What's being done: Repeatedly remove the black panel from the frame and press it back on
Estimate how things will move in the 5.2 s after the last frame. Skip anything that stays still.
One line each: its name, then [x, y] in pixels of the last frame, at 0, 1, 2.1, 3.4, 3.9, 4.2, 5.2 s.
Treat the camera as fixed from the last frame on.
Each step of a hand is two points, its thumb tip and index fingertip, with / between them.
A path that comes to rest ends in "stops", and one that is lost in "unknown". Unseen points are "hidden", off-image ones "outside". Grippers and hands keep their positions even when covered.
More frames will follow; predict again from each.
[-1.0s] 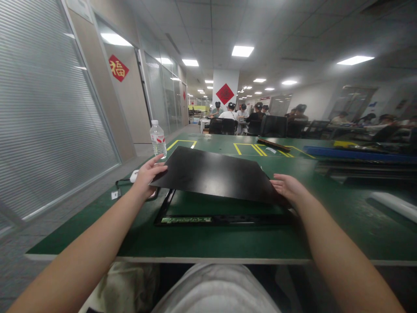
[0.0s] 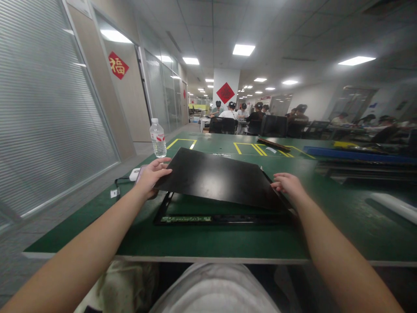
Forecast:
black flat panel: [219, 177] [220, 181] [221, 185] [222, 186] [222, 187] stops
left hand: [175, 172]/[171, 161] [179, 177]/[176, 168] [183, 177]/[184, 173] [185, 182]/[181, 176] [185, 183]/[180, 177] [185, 182]/[180, 177] [183, 188]/[179, 188]

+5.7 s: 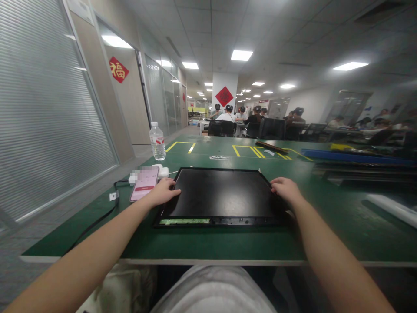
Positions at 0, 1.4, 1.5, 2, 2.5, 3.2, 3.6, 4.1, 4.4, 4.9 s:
left hand: [181, 191]/[178, 188] [182, 191]/[178, 188] [182, 191]/[179, 188] [182, 192]/[178, 186] [186, 213]/[194, 192] [181, 217]/[195, 194] [180, 216]/[195, 196] [177, 190]/[185, 185] [171, 191]/[181, 183] [171, 190]/[184, 187]

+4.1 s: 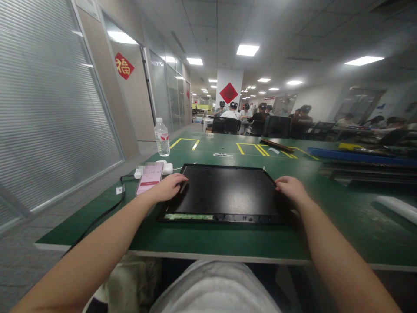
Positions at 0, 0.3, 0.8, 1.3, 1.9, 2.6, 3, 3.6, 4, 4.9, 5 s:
left hand: [181, 186]/[189, 182] [175, 186]/[185, 180] [175, 186]/[188, 183] [173, 190]/[189, 187] [172, 191]/[180, 191] [173, 190]/[184, 185] [175, 190]/[185, 179] [175, 189]/[184, 180] [173, 189]/[186, 181] [183, 180]/[181, 171] [182, 178]/[182, 170]

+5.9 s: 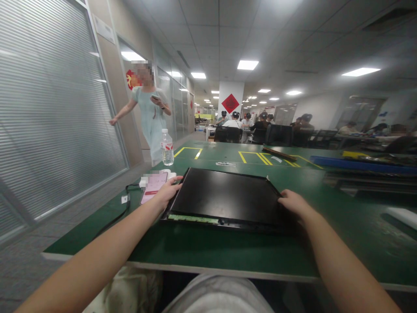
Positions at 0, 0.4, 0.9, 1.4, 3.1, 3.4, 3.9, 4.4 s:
black flat panel: [229, 195] [228, 194] [229, 195] [229, 193] [235, 183] [255, 177] [279, 171] [294, 179]
left hand: [188, 184]/[183, 177] [189, 184]/[190, 181] [188, 185]/[191, 181] [193, 187]/[191, 178] [183, 174]/[184, 172] [190, 181]/[191, 178] [190, 192]/[192, 183] [192, 197]/[193, 190]
right hand: [280, 199]/[279, 197] [280, 200]/[279, 197] [280, 199]/[279, 197] [280, 200]/[279, 197] [288, 181]/[284, 181] unknown

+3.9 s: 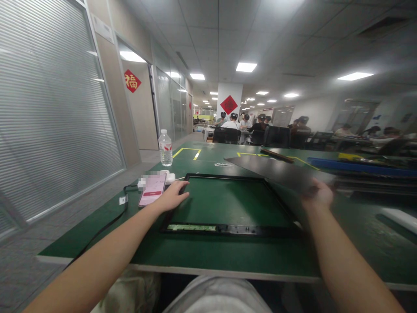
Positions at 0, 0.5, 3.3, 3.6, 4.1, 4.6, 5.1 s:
black flat panel: [277, 172] [292, 180] [236, 183] [234, 186] [227, 185] stops
left hand: [189, 193]/[191, 184] [191, 198]/[192, 191] [188, 184]/[185, 182] [190, 187]/[187, 187] [184, 183]/[183, 181] [185, 183]/[183, 178] [186, 183]/[183, 175]

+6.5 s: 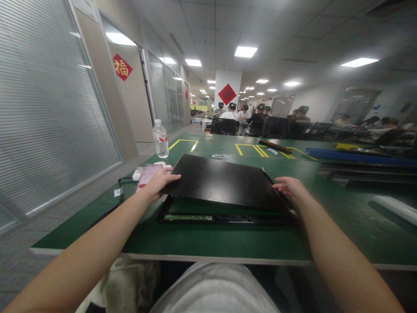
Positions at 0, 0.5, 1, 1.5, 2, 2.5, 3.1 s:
left hand: [184, 177]/[180, 171] [186, 182]/[181, 173] stops

